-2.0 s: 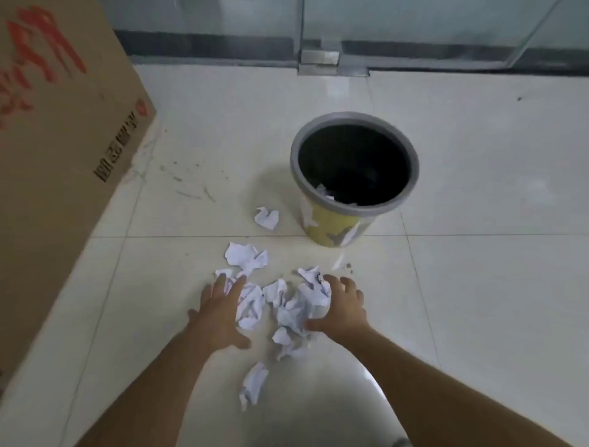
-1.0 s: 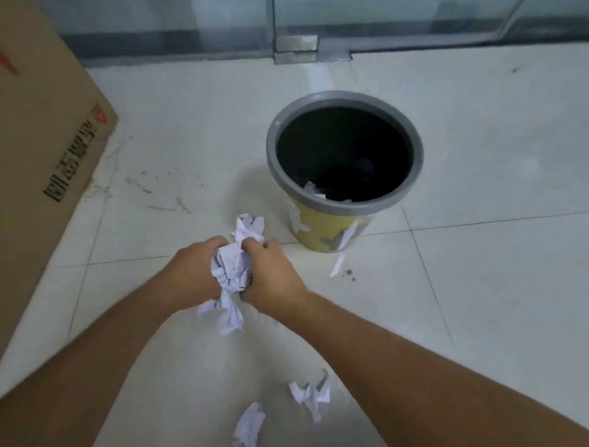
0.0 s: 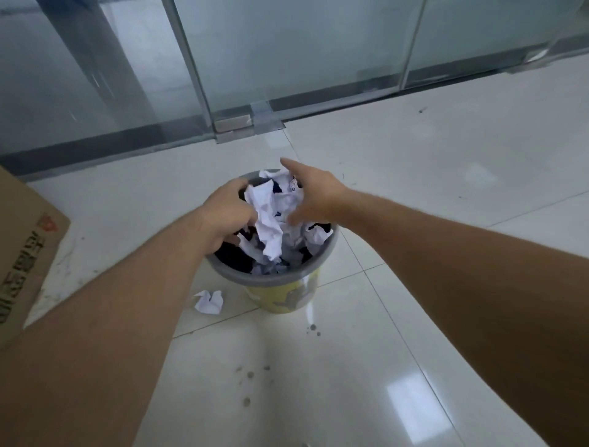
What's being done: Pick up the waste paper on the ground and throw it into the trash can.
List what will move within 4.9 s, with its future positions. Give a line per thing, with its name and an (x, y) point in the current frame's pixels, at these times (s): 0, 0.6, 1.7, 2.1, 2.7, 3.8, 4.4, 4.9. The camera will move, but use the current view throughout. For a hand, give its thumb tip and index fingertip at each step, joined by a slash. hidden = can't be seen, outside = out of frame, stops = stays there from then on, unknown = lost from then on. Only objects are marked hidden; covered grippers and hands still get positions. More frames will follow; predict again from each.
large bunch of crumpled white paper: (276, 217) (268, 256) stops
small crumpled white paper: (209, 301) (209, 304) outside (267, 423) (267, 202) hidden hidden hidden
long crumpled white paper: outside outside outside (262, 434) (257, 211) hidden hidden hidden
jagged crumpled white paper: outside outside outside outside (253, 210) hidden hidden hidden
tiny paper scrap: hidden hidden hidden hidden hidden hidden (268, 440) (281, 207)
left hand: (251, 222)/(260, 193) (206, 320)/(198, 290) outside outside/(256, 433) (251, 231)/(248, 207) (152, 287)/(134, 272) (161, 283)/(144, 264) (180, 236)/(162, 216)
right hand: (291, 219)/(284, 157) (234, 408)/(230, 374) outside outside (267, 236)/(264, 232) outside (271, 433)/(271, 439) (295, 201)/(288, 208)

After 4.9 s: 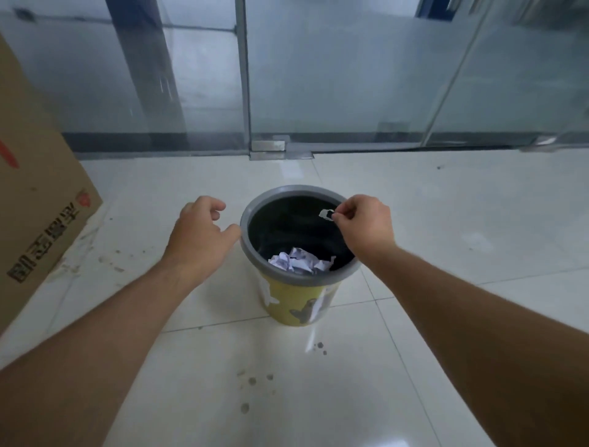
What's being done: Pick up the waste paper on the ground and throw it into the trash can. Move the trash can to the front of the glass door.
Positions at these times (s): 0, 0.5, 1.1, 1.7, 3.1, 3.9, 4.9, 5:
yellow trash can with gray rim: (300, 254) (300, 254) (306, 247) (322, 19) hidden hidden hidden hidden
large bunch of crumpled white paper: (301, 262) (301, 262) (303, 264) (305, 115) hidden hidden hidden hidden
left hand: (237, 221)/(223, 201) (246, 227)/(238, 213) (260, 231)/(247, 219) (183, 19)/(186, 17) unknown
right hand: (340, 212)/(334, 216) (343, 220)/(350, 191) (359, 240)/(361, 223) (429, 52)/(414, 44) unknown

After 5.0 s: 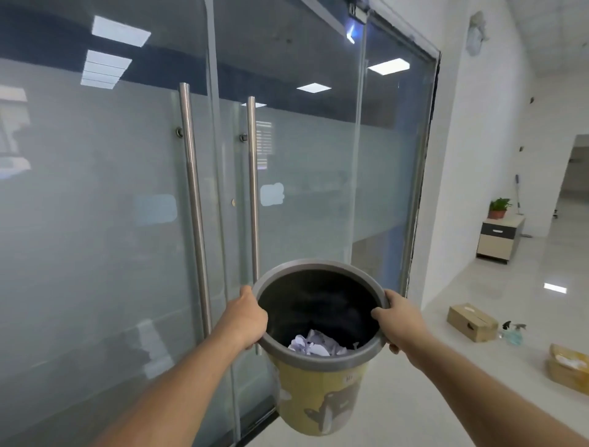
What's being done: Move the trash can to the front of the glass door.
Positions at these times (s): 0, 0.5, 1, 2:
yellow trash can with gray rim: (319, 343) (316, 328) outside outside
large bunch of crumpled white paper: (318, 345) (313, 336) outside outside
left hand: (257, 309)/(255, 294) (273, 312)/(268, 300) outside/(264, 443) outside
right hand: (378, 314)/(371, 299) (359, 314)/(356, 305) outside/(344, 444) outside

